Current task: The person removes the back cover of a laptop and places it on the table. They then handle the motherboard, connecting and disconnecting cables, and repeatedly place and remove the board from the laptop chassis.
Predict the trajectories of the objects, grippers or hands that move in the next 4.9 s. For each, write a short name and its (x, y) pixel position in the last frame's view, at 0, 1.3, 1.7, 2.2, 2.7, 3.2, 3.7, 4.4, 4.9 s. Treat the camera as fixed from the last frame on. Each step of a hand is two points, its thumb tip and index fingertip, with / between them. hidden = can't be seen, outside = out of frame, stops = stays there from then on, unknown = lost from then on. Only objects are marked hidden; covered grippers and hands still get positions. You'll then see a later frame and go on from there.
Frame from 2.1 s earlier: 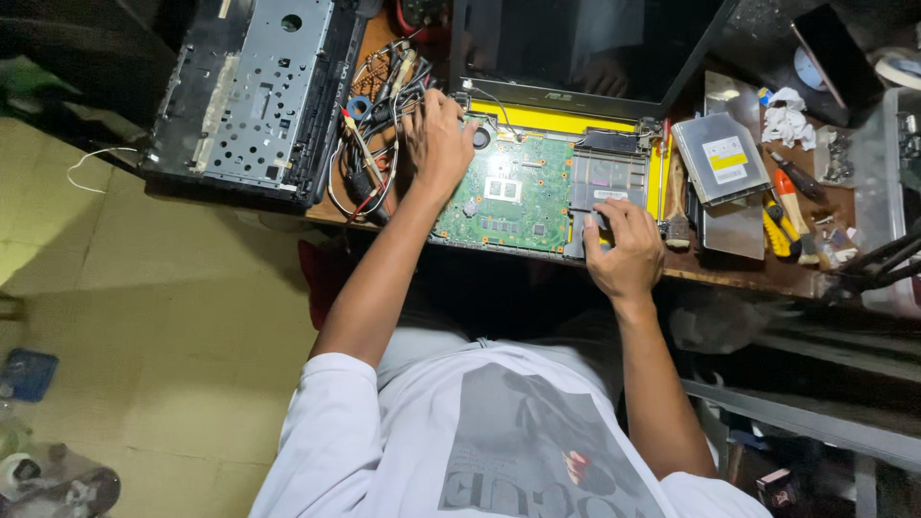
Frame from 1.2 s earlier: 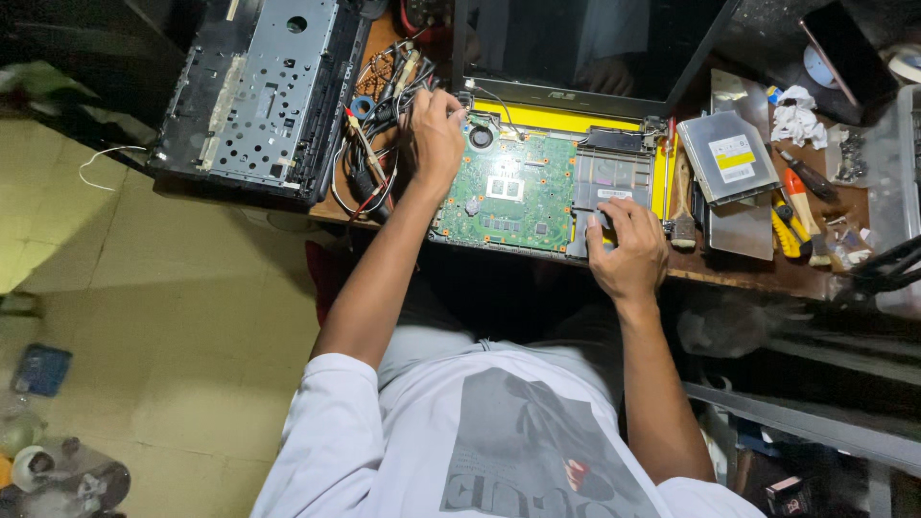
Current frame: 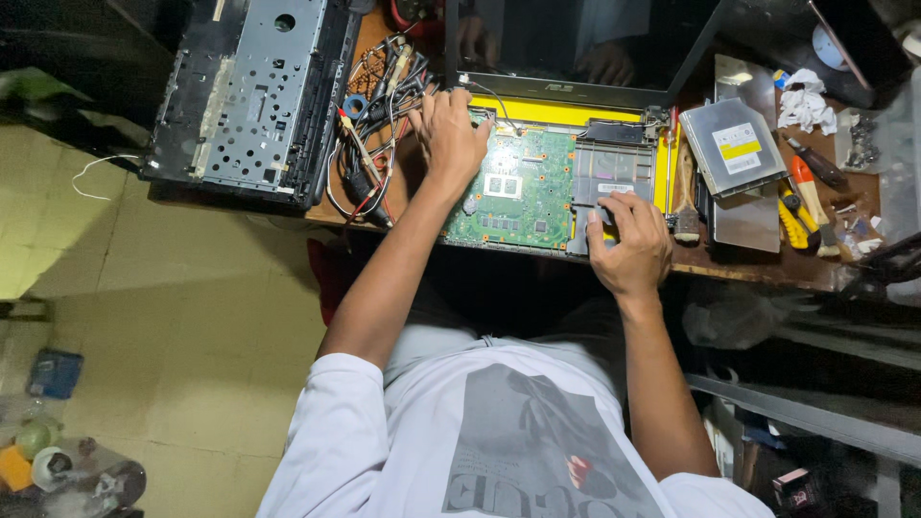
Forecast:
left hand: (492, 121)/(470, 105) (460, 114)/(445, 90) (461, 123)/(444, 86) (450, 117)/(440, 89) (453, 116)/(440, 91) (450, 118)/(450, 101) (450, 118)/(452, 101) (495, 127)/(490, 127) (496, 128)/(487, 128)
right hand: (595, 215)/(600, 202) (597, 213)/(600, 203) (587, 205)/(586, 190) (530, 145)/(530, 139) (520, 120)/(521, 120) (499, 143)/(507, 129) (505, 126)/(508, 122) (513, 130)/(517, 124) (512, 131)/(514, 127)

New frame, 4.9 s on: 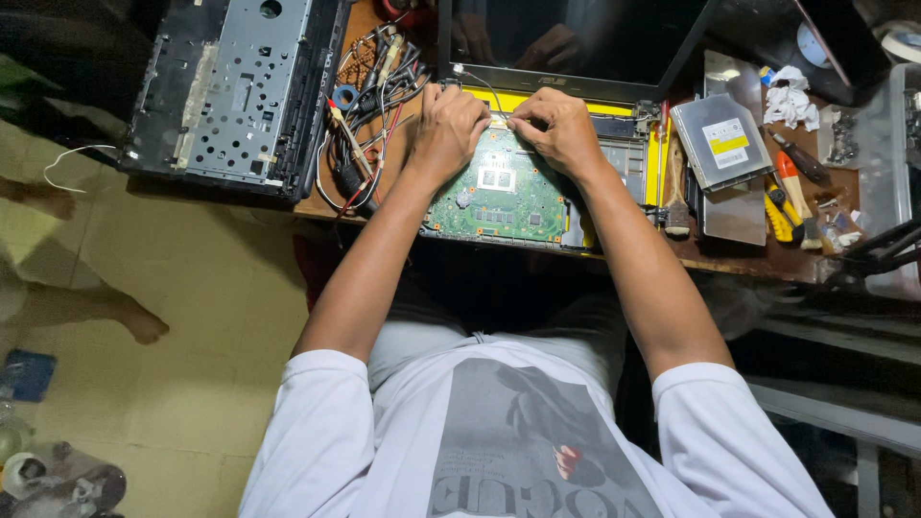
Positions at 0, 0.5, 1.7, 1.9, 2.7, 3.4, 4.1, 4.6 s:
green laptop motherboard with fan: (497, 177) (497, 177) (497, 177) (497, 177) (497, 177) (497, 177) (504, 171) (522, 161)
thin black wire with white connector: (488, 86) (488, 86) (489, 86) (494, 74) (489, 89) (489, 89) (489, 89) (501, 70)
laptop display ribbon cable: (492, 121) (495, 121) (494, 118) (491, 114) (406, 84) (399, 88) stops
left hand: (491, 120)/(483, 119) (490, 119)/(483, 121) (486, 110)/(487, 111) (476, 108)/(487, 106) (416, 86)/(432, 89) stops
right hand: (508, 122)/(510, 119) (510, 121)/(513, 119) (502, 110)/(509, 113) (506, 89)/(511, 98) (547, 118)/(542, 123) (613, 160)/(606, 161) (557, 156)/(576, 159) (574, 158)/(585, 140)

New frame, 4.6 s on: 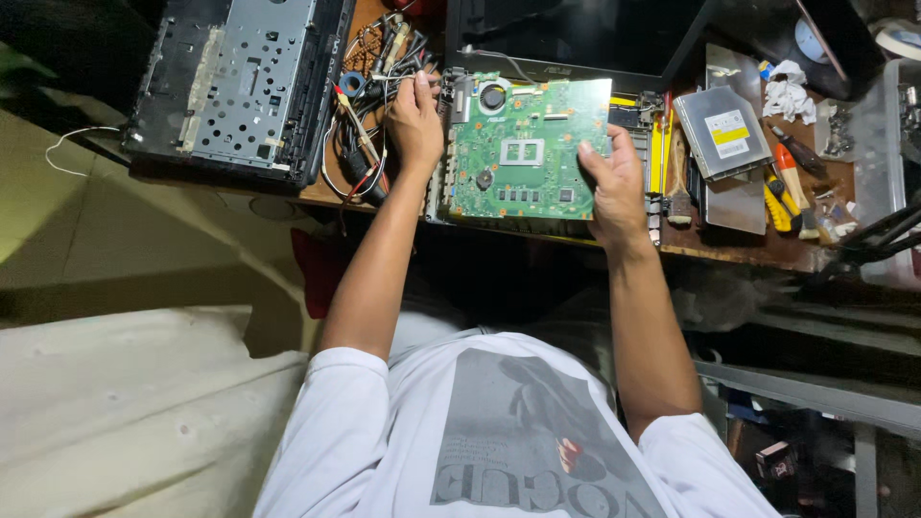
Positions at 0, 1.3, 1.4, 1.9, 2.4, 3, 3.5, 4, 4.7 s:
green laptop motherboard with fan: (527, 148) (745, 139) (738, 140) (721, 138) (665, 161) (653, 162) (645, 164) (642, 164) (635, 166)
thin black wire with white connector: (505, 59) hidden hidden hidden (621, 77) (616, 92) (608, 89) (601, 91) (596, 91)
right hand: (578, 146)/(588, 128) (682, 184)/(644, 153) (683, 187)/(637, 153) (631, 198)/(612, 154) (579, 217)/(558, 177) (575, 212)/(555, 169) (569, 215)/(547, 172) (565, 216)/(542, 175) (557, 215)/(537, 182)

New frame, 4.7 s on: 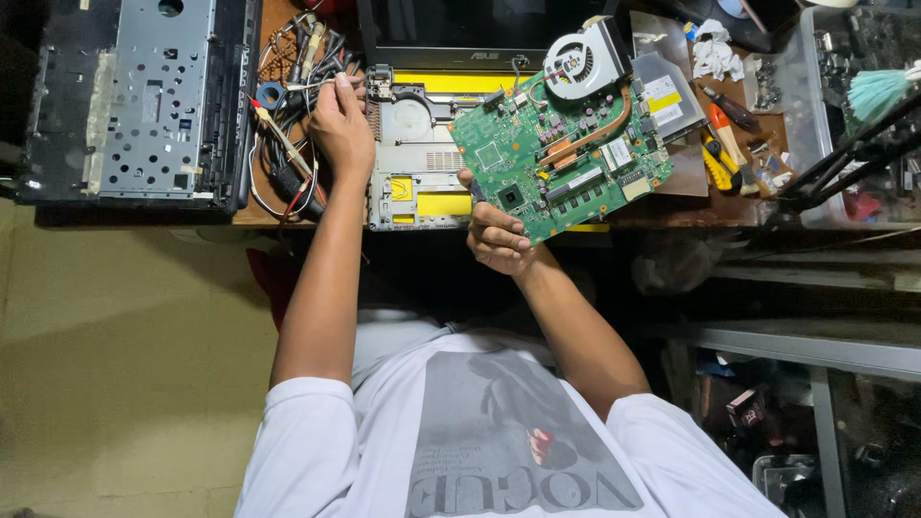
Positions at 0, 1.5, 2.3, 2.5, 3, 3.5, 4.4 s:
green laptop motherboard with fan: (563, 148) (566, 145) (507, 148) (503, 150) (490, 171) (474, 175) (475, 185)
thin black wire with white connector: (517, 75) hidden (479, 35) (477, 35) (449, 81) (435, 88) (439, 99)
laptop display ribbon cable: (319, 82) (323, 85) hidden hidden hidden hidden (414, 98)
left hand: (339, 78)/(358, 84) (344, 79)/(359, 86) (387, 112)/(378, 89) (396, 112)/(404, 103) (421, 125)/(433, 125) (405, 122)/(414, 148) (412, 128)/(423, 138)
right hand: (494, 207)/(469, 176) (498, 191)/(468, 182) (579, 136)/(576, 121) (574, 139)/(573, 126) (553, 153)/(548, 151) (547, 142)/(542, 134) (534, 148)/(526, 141)

